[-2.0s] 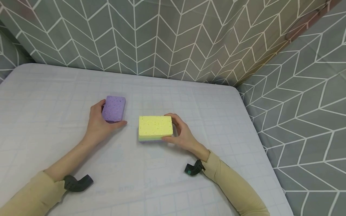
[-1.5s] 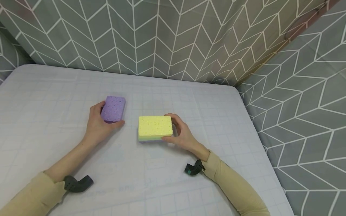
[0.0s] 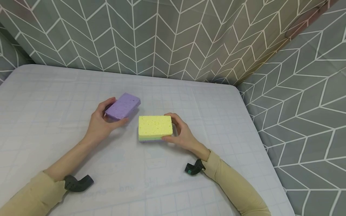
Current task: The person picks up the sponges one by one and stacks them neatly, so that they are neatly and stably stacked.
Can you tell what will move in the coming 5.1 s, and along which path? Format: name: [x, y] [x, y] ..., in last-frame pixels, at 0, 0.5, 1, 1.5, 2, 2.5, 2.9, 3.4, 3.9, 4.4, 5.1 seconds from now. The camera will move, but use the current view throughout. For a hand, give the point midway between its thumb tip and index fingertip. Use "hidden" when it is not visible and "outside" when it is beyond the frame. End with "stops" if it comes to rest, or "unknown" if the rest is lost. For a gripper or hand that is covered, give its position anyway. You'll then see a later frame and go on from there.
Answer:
purple sponge: [123, 106] [128, 107] [130, 108] [131, 107] [132, 107] [137, 110] [143, 114] [147, 115] [149, 115] [152, 117] [154, 119]
left hand: [118, 109] [121, 111] [123, 112] [124, 112] [124, 112] [127, 114] [131, 116] [136, 117] [137, 118] [140, 119] [141, 120]

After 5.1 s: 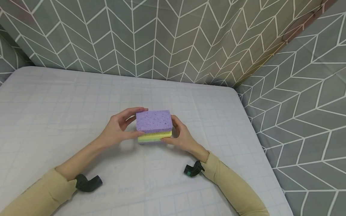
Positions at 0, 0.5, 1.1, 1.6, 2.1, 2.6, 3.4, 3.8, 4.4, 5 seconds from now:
left hand: [141, 122] [142, 124] [142, 124] [143, 125] [143, 125] [142, 125] [143, 128] stops

